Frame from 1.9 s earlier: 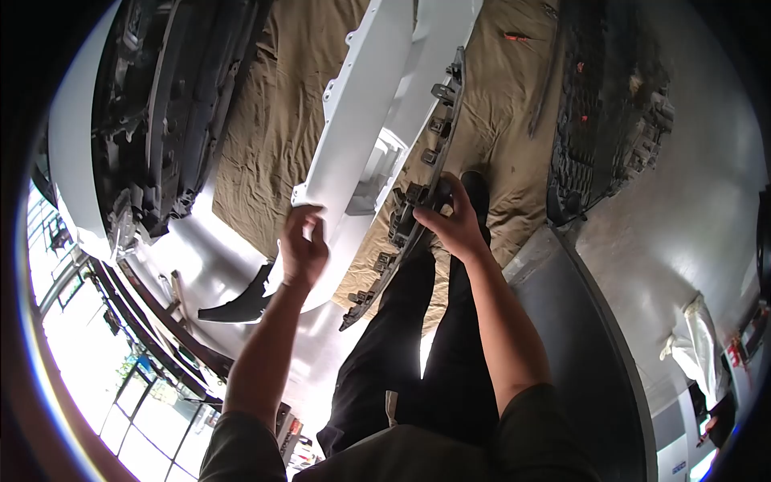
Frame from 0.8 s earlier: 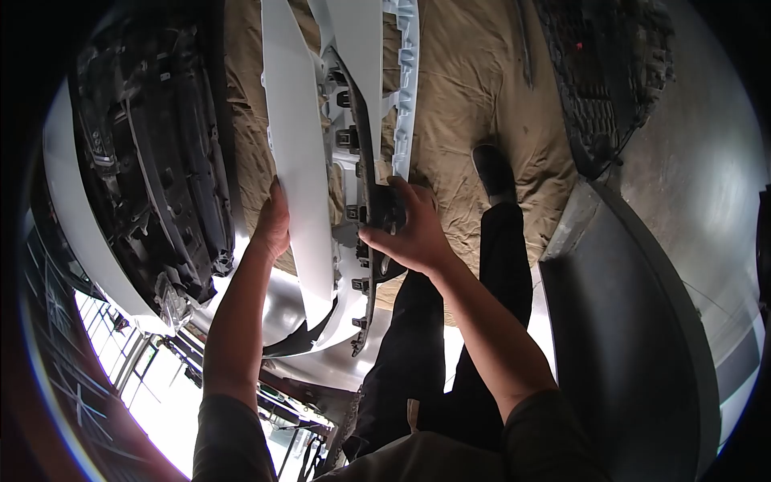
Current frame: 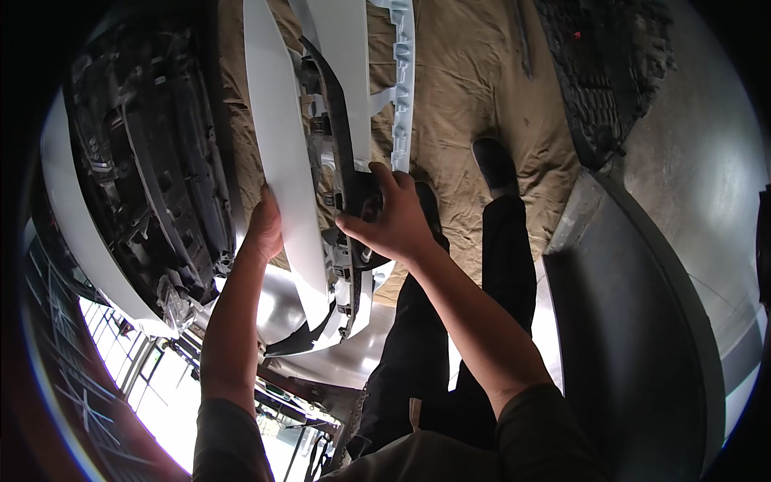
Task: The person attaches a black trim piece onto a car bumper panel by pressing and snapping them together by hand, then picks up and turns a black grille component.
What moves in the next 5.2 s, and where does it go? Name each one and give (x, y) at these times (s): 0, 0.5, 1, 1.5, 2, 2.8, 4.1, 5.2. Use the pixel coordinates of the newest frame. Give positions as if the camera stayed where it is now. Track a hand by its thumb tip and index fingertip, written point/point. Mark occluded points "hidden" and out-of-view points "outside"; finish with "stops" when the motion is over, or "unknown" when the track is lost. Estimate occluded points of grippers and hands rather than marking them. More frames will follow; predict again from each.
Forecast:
white car bumper panel: (295, 205) (287, 205) (286, 205) (294, 210) (295, 211) (293, 210) (287, 210) (308, 144)
black grille trim with Toyota emblem: (359, 207) (359, 202) (358, 195) (347, 193) (343, 195) (344, 197) (347, 209) (354, 199)
left hand: (266, 179)/(299, 180) (262, 182)/(290, 177) (267, 184)/(292, 179) (264, 180)/(292, 182) (262, 182)/(295, 180) (262, 180)/(295, 180) (265, 184)/(292, 180) (268, 198)/(290, 189)
right hand: (344, 224)/(377, 165) (347, 222)/(376, 168) (345, 215)/(371, 159) (338, 211)/(373, 154) (329, 215)/(372, 152) (334, 209)/(382, 145) (348, 184)/(364, 160) (354, 182)/(358, 161)

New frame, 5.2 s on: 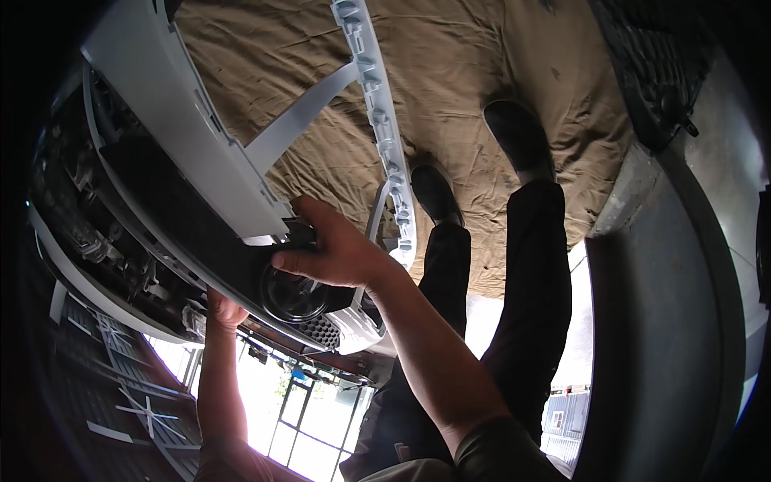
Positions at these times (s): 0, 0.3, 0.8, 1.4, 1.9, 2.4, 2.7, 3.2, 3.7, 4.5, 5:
white car bumper panel: (235, 199) (234, 199) (244, 193) (257, 197) (260, 201) (262, 202) (257, 202) (241, 191) (243, 179) (216, 164) (227, 158)
black grille trim with Toyota emblem: (289, 284) (292, 284) (289, 273) (275, 287) (264, 277) (256, 274) (250, 270) (227, 254) (207, 234) (206, 215) (205, 204)
left hand: (214, 281)/(243, 246) (213, 274)/(243, 250) (221, 269)/(238, 238) (204, 268)/(228, 237) (198, 271)/(228, 238) (200, 270)/(231, 239) (199, 266)/(228, 234) (206, 266)/(242, 247) (207, 255)/(239, 249) (116, 202)/(146, 165) (123, 192)/(151, 163)
right hand: (280, 266)/(290, 217) (284, 260)/(292, 210) (274, 252)/(305, 209) (263, 281)/(293, 192) (252, 293)/(280, 188) (245, 292)/(275, 187) (237, 294)/(268, 183) (201, 271)/(260, 176) (197, 246)/(262, 129) (181, 232)/(265, 119) (180, 227)/(269, 119)

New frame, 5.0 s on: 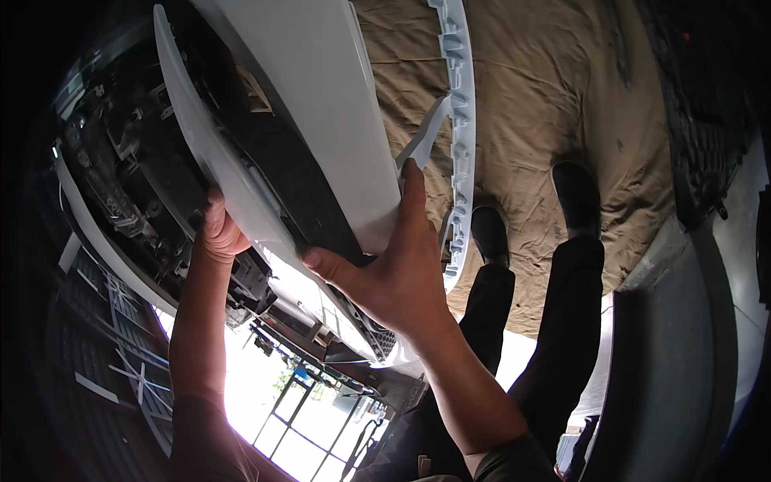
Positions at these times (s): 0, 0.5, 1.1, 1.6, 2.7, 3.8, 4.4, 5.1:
white car bumper panel: (359, 193) (355, 188) (349, 177) (348, 183) (342, 170) (265, 281) (280, 292) (273, 279)
black grille trim with Toyota emblem: (340, 241) (339, 248) (333, 240) (332, 240) (324, 231) (311, 313) (320, 290) (321, 295)
left hand: (207, 193)/(248, 168) (210, 191)/(242, 172) (214, 192)/(247, 172) (208, 202)/(245, 176) (209, 212)/(248, 180) (206, 223)/(243, 190) (227, 233)/(249, 231) (226, 233)/(263, 192)
right hand: (309, 260)/(412, 167) (315, 255)/(415, 172) (313, 242)/(416, 150) (312, 241)/(403, 159) (305, 241)/(374, 169) (294, 239)/(342, 185) (296, 240)/(317, 221) (297, 249)/(326, 209)

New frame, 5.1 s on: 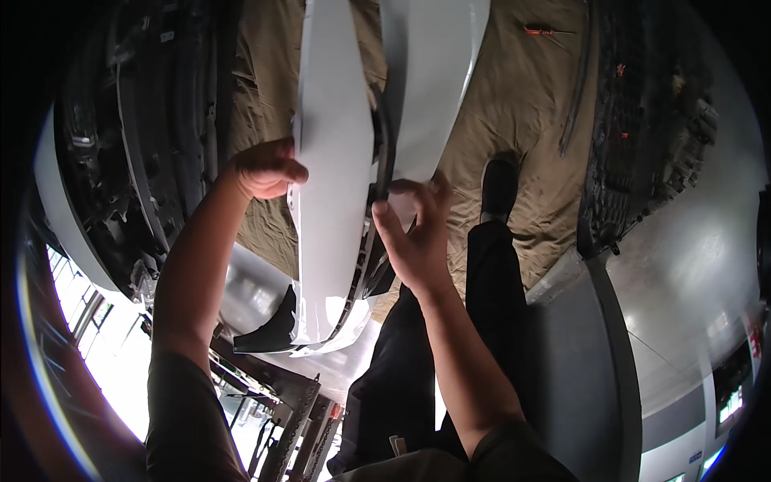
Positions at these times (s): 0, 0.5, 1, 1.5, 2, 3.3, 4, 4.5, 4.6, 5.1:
white car bumper panel: (330, 229) (325, 227) (373, 186) (372, 183) (370, 186) (377, 170) (323, 165) (324, 171) (326, 173) (315, 220)
black grille trim with Toyota emblem: (376, 247) (370, 222) (362, 200) (355, 199) (348, 198) (345, 182) (368, 159) (372, 176) (374, 179) (369, 236)
left hand: (300, 178)/(338, 155) (306, 210)/(332, 171) (304, 193)/(328, 151) (303, 182)/(329, 146) (294, 180)/(324, 147) (290, 177)/(322, 147) (290, 165)/(327, 133) (307, 174)/(344, 143) (298, 172)/(337, 141) (282, 239)/(312, 203)
right hand: (372, 207)/(394, 186) (383, 212)/(407, 192) (383, 223)/(401, 211) (374, 218)/(391, 212) (366, 217)/(382, 213) (373, 202)/(374, 197) (374, 157)/(380, 107) (369, 162)/(379, 107) (374, 160)/(385, 111) (380, 259)/(375, 232)

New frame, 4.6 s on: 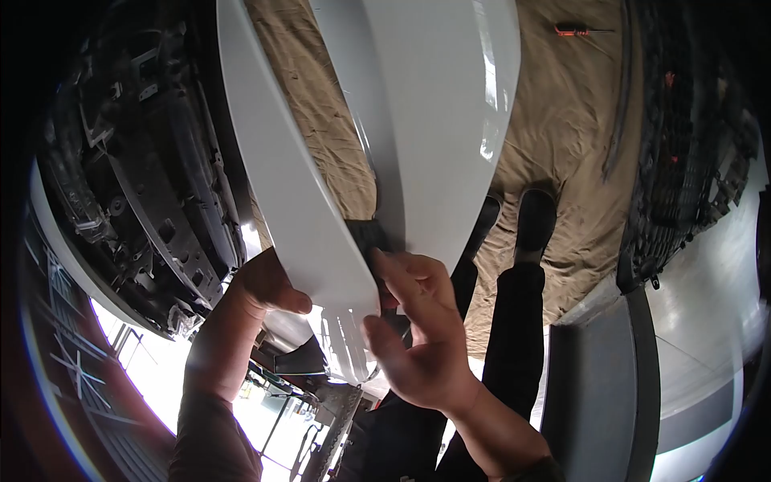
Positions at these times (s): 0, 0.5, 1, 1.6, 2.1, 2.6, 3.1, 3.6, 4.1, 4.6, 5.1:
white car bumper panel: (335, 275) (337, 294) (361, 289) (382, 295) (363, 320) (352, 341) (344, 343) (347, 350) (372, 321) (372, 331) (362, 335)
black grille trim with Toyota emblem: (385, 299) (392, 324) (405, 328) (412, 333) (412, 333) (398, 343) (392, 351) (390, 356) (396, 357) (396, 365) (396, 357)
left hand: (298, 317)/(336, 258) (303, 335)/(329, 286) (342, 359)/(356, 319) (332, 362)/(345, 341) (317, 365)/(324, 350) (351, 389)/(329, 356) (339, 377)/(341, 351) (340, 383)/(342, 359) (325, 372)/(328, 362) (366, 385)/(355, 375) (369, 393)/(360, 381)
right hand: (375, 320)/(379, 255) (401, 366)/(394, 341) (383, 378)/(380, 351) (394, 382)/(390, 373) (431, 363)/(430, 352) (413, 347)/(398, 334) (411, 350)/(395, 332) (389, 382)/(389, 380) (383, 381)/(381, 381) (383, 385)/(380, 384) (382, 379)/(380, 379)

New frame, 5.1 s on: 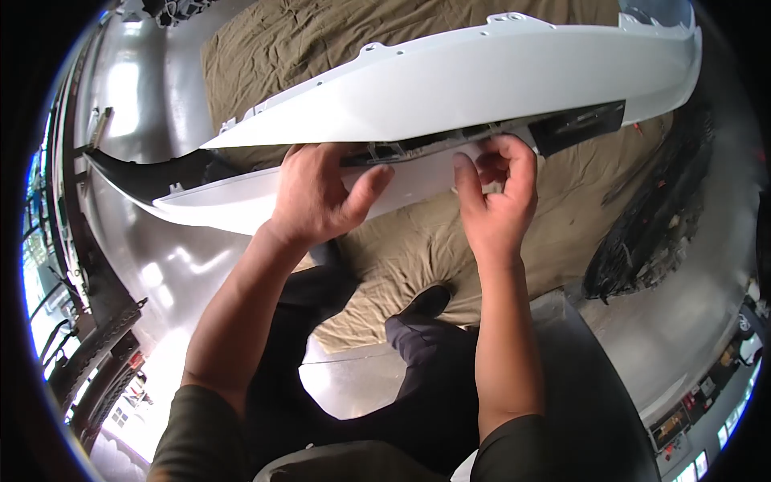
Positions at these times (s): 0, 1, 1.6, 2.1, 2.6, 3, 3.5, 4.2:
white car bumper panel: (482, 78) (415, 150) (417, 160) (407, 162) (403, 161) (401, 158) (393, 155) (394, 155)
black grille trim with Toyota emblem: (566, 125) (567, 118) (584, 118) (584, 121) (578, 129) (574, 131) (583, 129) (582, 129)
left hand: (384, 175)/(371, 141) (379, 160)/(359, 126) (329, 148)/(346, 123) (399, 138)/(438, 36) (431, 148)/(512, 57) (416, 135)/(504, 53) (413, 130)/(464, 36) (435, 161)/(491, 60)
right hand: (456, 161)/(488, 144) (466, 133)/(485, 131) (479, 122)/(519, 121) (487, 139)/(512, 133) (489, 141)/(524, 139) (497, 145)/(527, 141) (486, 153)/(492, 142) (476, 151)/(480, 142)

